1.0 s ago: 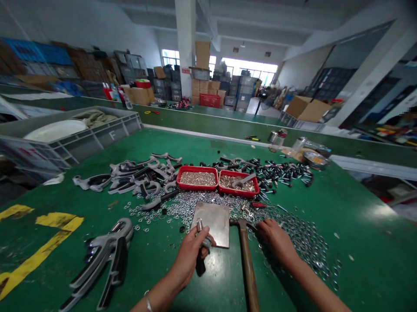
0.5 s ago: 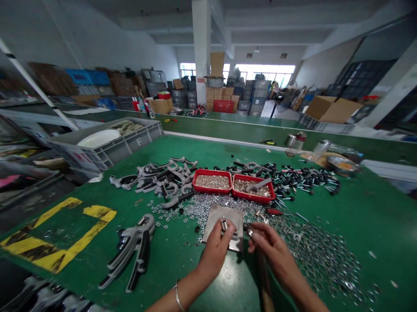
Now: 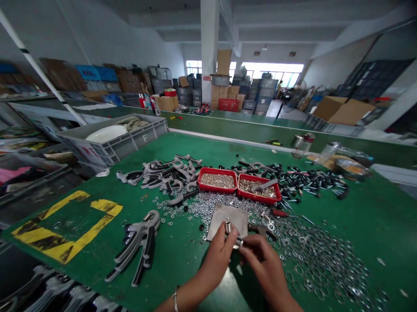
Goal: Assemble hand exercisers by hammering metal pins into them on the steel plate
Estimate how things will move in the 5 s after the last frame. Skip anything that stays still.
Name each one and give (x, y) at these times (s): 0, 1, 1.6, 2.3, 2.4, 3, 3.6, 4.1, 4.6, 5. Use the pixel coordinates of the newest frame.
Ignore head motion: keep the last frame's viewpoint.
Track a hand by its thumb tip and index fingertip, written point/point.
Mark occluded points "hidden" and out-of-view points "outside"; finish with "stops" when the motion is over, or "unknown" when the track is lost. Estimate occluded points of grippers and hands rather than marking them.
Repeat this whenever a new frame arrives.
grey-black exerciser handle with spring: (233, 244) (228, 238) (233, 245) (232, 245) (233, 245) (228, 245) (226, 252) stops
adjusting screw with black knob: hidden (302, 197) (257, 239) (246, 247) (246, 248) (238, 249) (237, 255) stops
left hand: (235, 230)/(237, 231) (235, 220)/(235, 227) (235, 220)/(239, 227) (235, 231)/(238, 236) (234, 230)/(237, 235) (230, 236)/(230, 238) (230, 238)/(230, 240) (230, 240)/(229, 244) stops
right hand: (241, 247)/(242, 244) (296, 199)/(293, 197) (273, 247)/(267, 241) (249, 259)/(242, 247) (249, 258)/(240, 243) (241, 243)/(234, 263) (235, 258)/(235, 258) (232, 263)/(234, 265) (235, 262)/(237, 260) (238, 250)/(234, 268)

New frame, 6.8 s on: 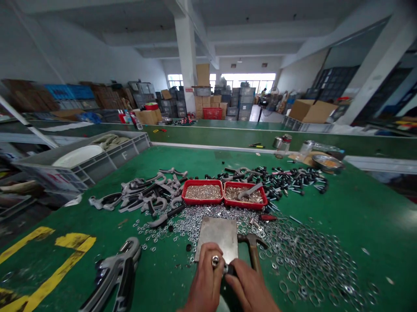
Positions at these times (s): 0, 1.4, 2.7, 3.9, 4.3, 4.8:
claw hammer with wooden handle: (255, 260) hidden (254, 239) (230, 270) stops
grey-black exerciser handle with spring: (219, 269) (215, 235) (216, 236) (210, 233) (210, 233) (224, 231)
grey-black hooked exerciser handle: (166, 218) (166, 218) (166, 218) hidden (168, 218) (171, 230)
adjusting screw with black knob: (230, 270) (220, 241) stops
left hand: (218, 258)/(222, 261) (237, 192)/(237, 191) (226, 245)/(219, 215) (180, 213)/(179, 212) (174, 207)/(183, 203) (169, 229)/(176, 221)

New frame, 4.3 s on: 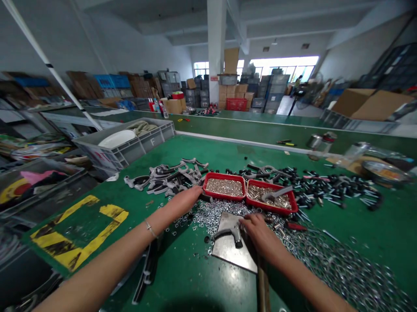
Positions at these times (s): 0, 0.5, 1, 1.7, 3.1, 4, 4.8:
grey-black exerciser handle with spring: (229, 232) (246, 234) outside (254, 281) (256, 288) (238, 252) (238, 252)
grey-black hooked exerciser handle: (189, 209) (195, 225) (235, 305) (213, 283) (239, 280) (227, 238) (226, 237)
left hand: (196, 199)/(204, 197) (196, 224)/(203, 217) outside (228, 265)/(229, 263) (248, 266)/(248, 259) (264, 195)/(263, 190) (230, 234)/(229, 233)
right hand: (250, 229)/(240, 223) (264, 239)/(262, 231) (271, 290)/(258, 285) (260, 256)/(251, 259) (252, 270)/(245, 258) (259, 191)/(261, 191) (286, 261)/(280, 261)

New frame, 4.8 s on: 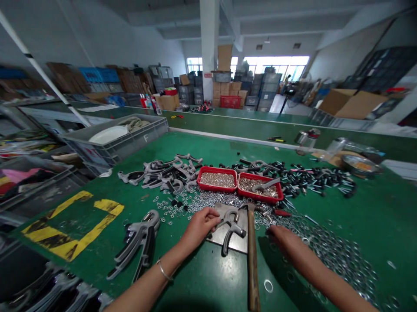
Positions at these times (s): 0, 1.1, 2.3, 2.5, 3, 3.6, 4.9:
claw hammer with wooden handle: (252, 251) (252, 251) (260, 220) (257, 222) (251, 221) (284, 242) (276, 232)
grey-black exerciser handle with spring: (229, 236) (228, 238) (237, 229) (237, 230) (237, 229) (225, 228) (228, 231)
grey-black hooked exerciser handle: (219, 224) (230, 212) (231, 213) (232, 215) (230, 213) (240, 232) (242, 237)
red-handled screwdriver: (282, 213) (282, 213) (282, 213) (282, 213) (282, 213) (282, 213) (248, 207)
left hand: (221, 218)/(222, 217) (234, 218)/(231, 219) (231, 235)/(233, 221) (230, 235)/(233, 222) (231, 234)/(233, 223) (227, 238)/(223, 218) (231, 238)/(227, 218)
right hand: (271, 238)/(266, 239) (240, 208)/(241, 211) (257, 222)/(259, 222) (260, 226)/(258, 229) (254, 223)/(254, 234) (289, 245)/(293, 258) (241, 208)/(243, 210)

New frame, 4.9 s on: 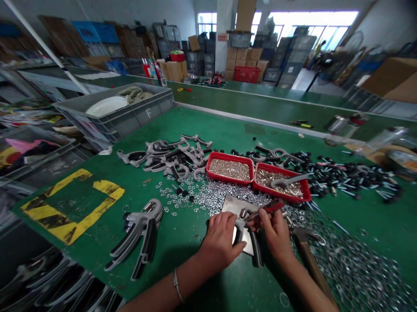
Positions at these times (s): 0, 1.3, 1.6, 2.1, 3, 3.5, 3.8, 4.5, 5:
claw hammer with wooden handle: (309, 260) (309, 260) (309, 260) (309, 260) (309, 260) (316, 260) (323, 262) (275, 245) (302, 252)
red-handled screwdriver: (268, 210) (275, 220) stops
right hand: (261, 211)/(261, 213) (246, 174)/(246, 178) (244, 173)/(244, 175) (256, 211)/(256, 215) (270, 232)/(263, 223) (315, 280)/(317, 275) (322, 283)/(313, 269) (280, 254)/(279, 260) (295, 265)/(284, 267)

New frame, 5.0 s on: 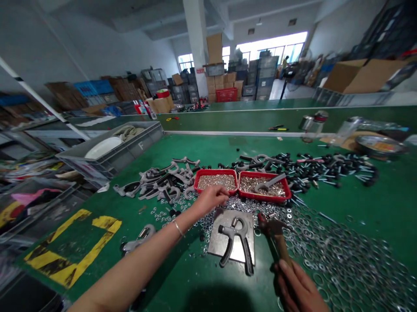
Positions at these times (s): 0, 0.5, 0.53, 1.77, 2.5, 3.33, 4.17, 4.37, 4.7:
claw hammer with wooden handle: (281, 247) (286, 249) (287, 249) (254, 223) hidden (287, 291) stops
grey-black exerciser handle with spring: (229, 243) (231, 243) (231, 243) (232, 238) (179, 250) (107, 265) stops
grey-black hooked exerciser handle: (246, 243) (247, 243) (247, 243) (246, 248) (203, 253) (139, 260) stops
grey-black exerciser handle: hidden hidden hidden hidden hidden (160, 194) (149, 246) (194, 250) (197, 238)
left hand: (225, 196)/(227, 196) (238, 213)/(238, 217) (238, 213)/(238, 217) (237, 240)/(231, 231) (183, 256)/(183, 256) (157, 193)/(156, 193) (169, 241)/(169, 242) (187, 249)/(198, 238) (189, 233)/(196, 231)
right hand: (280, 262)/(276, 268) (278, 260)/(275, 266) (278, 260)/(275, 265) (258, 228)/(257, 232) unknown

